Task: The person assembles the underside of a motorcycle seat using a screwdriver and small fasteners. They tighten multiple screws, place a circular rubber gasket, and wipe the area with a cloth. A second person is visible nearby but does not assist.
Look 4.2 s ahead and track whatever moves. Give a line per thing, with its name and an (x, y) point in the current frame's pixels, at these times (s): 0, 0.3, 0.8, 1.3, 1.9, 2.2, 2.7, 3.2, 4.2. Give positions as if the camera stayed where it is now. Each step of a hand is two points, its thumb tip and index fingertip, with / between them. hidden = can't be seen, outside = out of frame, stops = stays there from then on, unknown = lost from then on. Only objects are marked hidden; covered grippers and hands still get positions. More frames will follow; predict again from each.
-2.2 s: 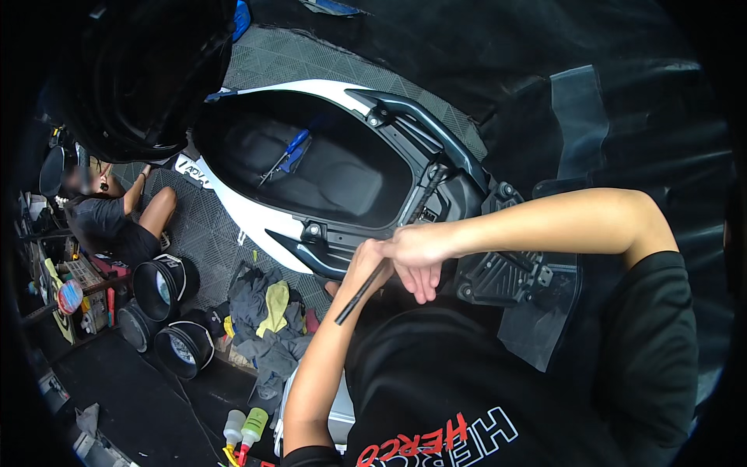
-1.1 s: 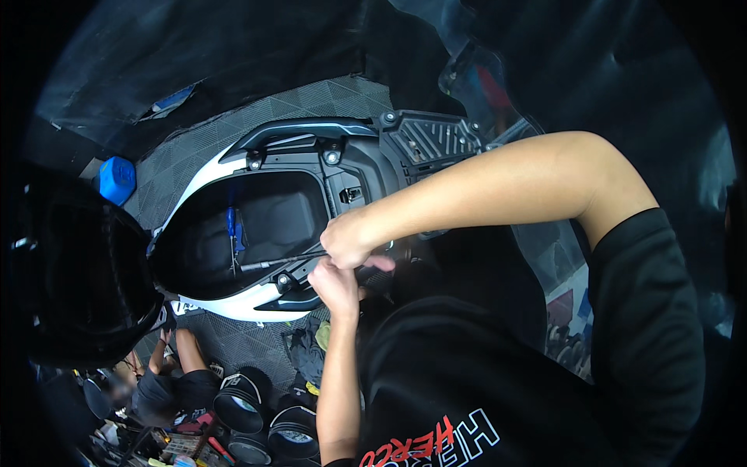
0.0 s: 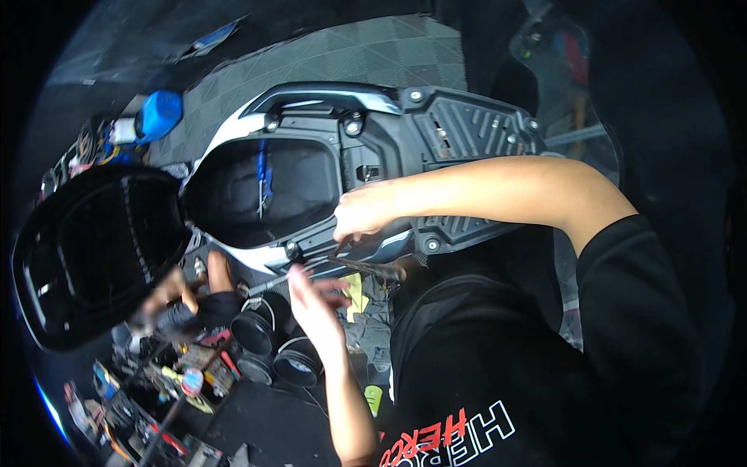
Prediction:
metal T-handle socket wrench: (330, 259) (318, 245) (318, 271) (317, 255) (308, 268) (304, 255) (311, 265) (325, 244) (341, 246)
left hand: (309, 269)/(317, 268) (337, 256)/(319, 238) (300, 274)/(330, 294) (318, 287)/(331, 267) (299, 268)/(354, 300) (302, 249)/(310, 240) (315, 244)/(316, 258) (302, 237)/(325, 235) (342, 225)/(343, 253)
right hand: (356, 241)/(347, 238) (357, 250)/(340, 251) (355, 251)/(339, 250) (351, 254)/(338, 249) (347, 251)/(332, 247) (344, 249)/(329, 246) (349, 250)/(337, 243) (358, 236)/(348, 229) (355, 244)/(351, 236)

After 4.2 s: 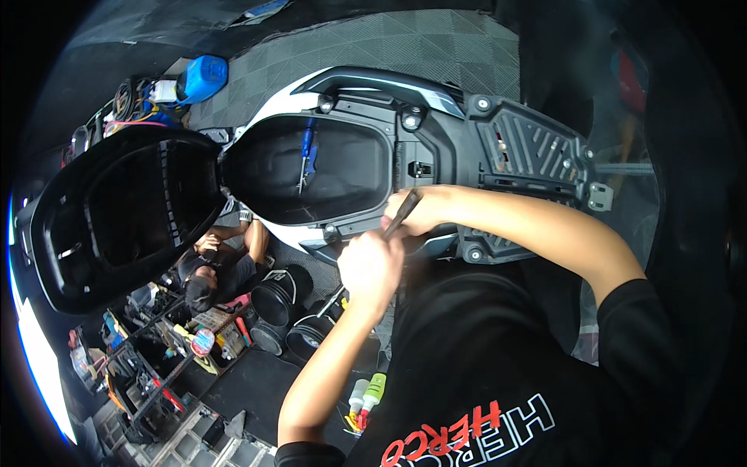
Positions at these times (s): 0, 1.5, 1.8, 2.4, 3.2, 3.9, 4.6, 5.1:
metal T-handle socket wrench: (383, 237) (398, 234) (401, 230) (359, 423) outside hidden hidden hidden
left hand: (388, 218)/(383, 244) (389, 244)/(378, 241) (392, 240)/(381, 238) (323, 386)/(345, 395) outside (402, 460)/(402, 456) (299, 258)/(300, 261) (322, 164)/(313, 161)
right hand: (396, 237)/(393, 229) (421, 227)/(425, 265) (427, 219)/(430, 262) (392, 325)/(350, 312) (366, 456)/(360, 458) (392, 453)/(380, 454) (416, 197)/(424, 192) (430, 202)/(430, 200)

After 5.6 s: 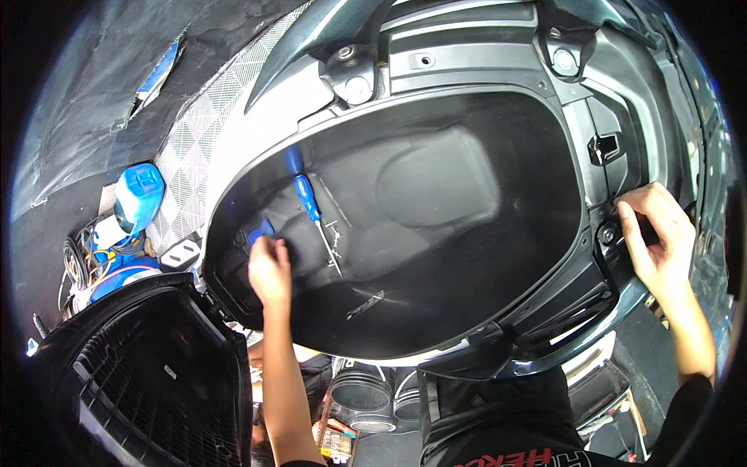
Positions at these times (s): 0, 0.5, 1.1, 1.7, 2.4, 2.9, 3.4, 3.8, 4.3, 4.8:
small black push clip: hidden hidden hidden hidden hidden (334, 256) (343, 243) (509, 311) (531, 334) (546, 312)
left hand: (281, 243)/(273, 247) (331, 243)/(325, 226) (338, 218)/(339, 218) (345, 223)/(340, 217) (303, 235)/(299, 238) (337, 263)/(332, 260) (343, 248)/(336, 241) (499, 317)/(478, 308) (525, 341)/(515, 335) (523, 351)/(516, 338)
right hand: (625, 206)/(628, 206) (599, 243)/(611, 240) (635, 222)/(638, 226) (638, 225)/(640, 231) (638, 225)/(641, 230) (637, 227)/(640, 232) (624, 244)/(627, 244) (537, 333)/(521, 310) (551, 341)/(539, 336) (538, 336)/(516, 312)

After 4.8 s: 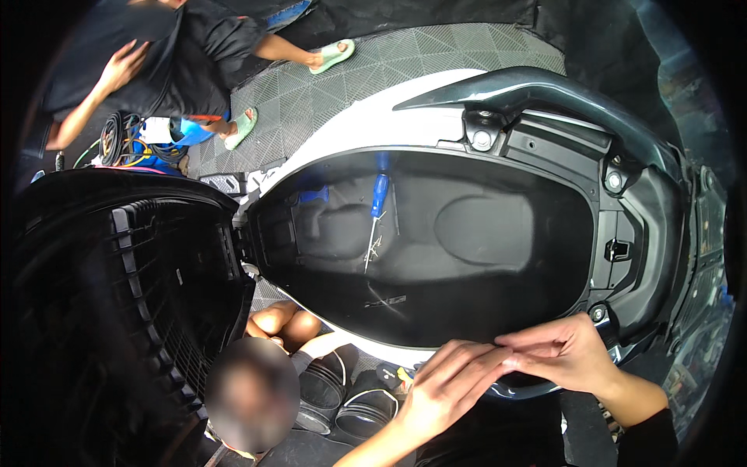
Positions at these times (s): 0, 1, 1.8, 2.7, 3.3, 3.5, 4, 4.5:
small black push clip: (526, 341) (551, 319) (539, 324) (558, 314) (556, 308) (560, 315) (581, 301) (627, 256)
small black push clip: hidden hidden hidden (384, 251) (525, 280) (534, 290) (550, 301) (601, 284)
left hand: (499, 367)/(499, 350) (362, 253)/(361, 254) (363, 257)/(356, 241) (387, 247)/(389, 253) (508, 279)/(512, 271) (520, 295)/(520, 283) (544, 314)/(537, 310) (594, 295)/(600, 269)
right hand: (515, 357)/(504, 334) (554, 331)/(549, 312) (544, 327)/(534, 312) (560, 316)/(555, 306) (553, 320)/(561, 292) (556, 325)/(565, 298) (586, 305)/(582, 290) (632, 268)/(620, 247)

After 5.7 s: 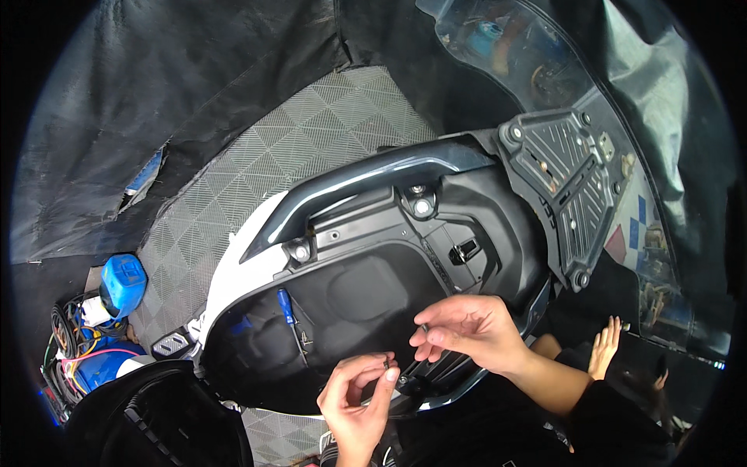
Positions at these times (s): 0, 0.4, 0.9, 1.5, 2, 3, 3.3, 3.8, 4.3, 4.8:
small black push clip: (424, 329) (410, 347) (394, 359) (372, 347) (352, 306) (312, 215) (332, 203) (333, 214) stops
small black push clip: (389, 363) hidden hidden hidden (321, 364) hidden hidden hidden hidden hidden
left hand: (392, 369)/(374, 359) (361, 370)/(370, 372) (390, 364)/(377, 361) (377, 351)/(365, 351) (331, 355)/(321, 356) (309, 241)/(302, 234) (322, 243)/(311, 234) stops
right hand: (432, 334)/(417, 318) (421, 353)/(407, 339) (410, 365)/(399, 350) (393, 359)/(381, 350) (357, 268)/(349, 257) (324, 234)/(316, 223) (335, 219)/(337, 209) (341, 222)/(336, 213) (340, 217)/(340, 212) (352, 229)/(345, 220)

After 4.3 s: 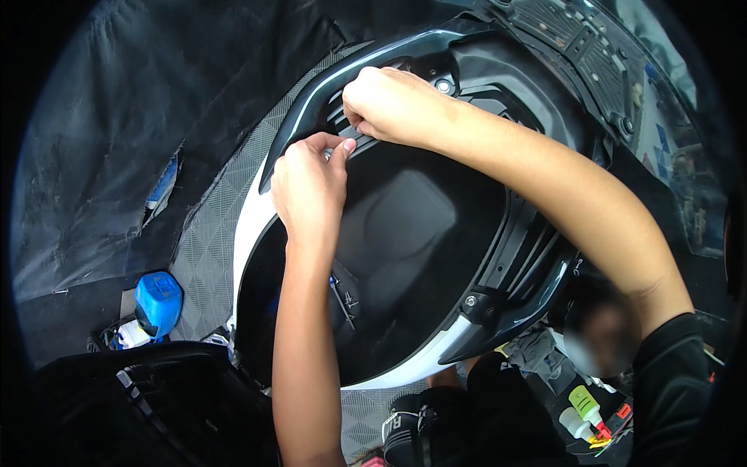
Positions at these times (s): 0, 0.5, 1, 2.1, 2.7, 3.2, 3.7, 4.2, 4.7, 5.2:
small black push clip: hidden hidden hidden (482, 366) (490, 368) (487, 368) (492, 318) (493, 274) (497, 264) (496, 265)
left hand: (348, 144)/(336, 149) (352, 145)/(337, 146) (351, 144)/(339, 149) (477, 367)/(477, 358) (480, 374)/(477, 364) (473, 371)/(474, 364) (483, 332)/(478, 322) (485, 279)/(468, 265) (479, 278)/(465, 263) (477, 277)/(461, 258)
right hand: (362, 117)/(360, 112) (377, 128)/(367, 121) (375, 129)/(367, 123) (506, 368)/(494, 352) (503, 377)/(502, 360) (504, 372)/(498, 355) (521, 323)/(521, 313) (508, 279)/(509, 268) (508, 259)/(510, 252) (499, 257)/(508, 247)

